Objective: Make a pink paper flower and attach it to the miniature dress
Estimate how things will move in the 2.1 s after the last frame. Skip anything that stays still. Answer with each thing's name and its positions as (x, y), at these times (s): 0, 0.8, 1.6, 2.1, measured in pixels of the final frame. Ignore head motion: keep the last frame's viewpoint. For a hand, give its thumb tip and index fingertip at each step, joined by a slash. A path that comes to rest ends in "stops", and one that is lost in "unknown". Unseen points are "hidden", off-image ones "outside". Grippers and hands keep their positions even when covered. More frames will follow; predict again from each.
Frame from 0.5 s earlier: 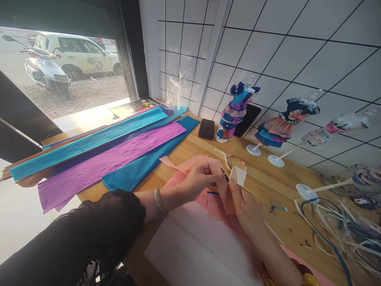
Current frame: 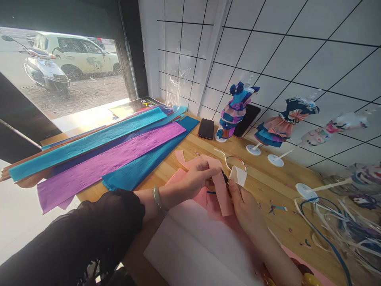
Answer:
left hand: (221, 170)/(220, 173) (225, 175)/(223, 176) (223, 181)/(225, 191) unknown

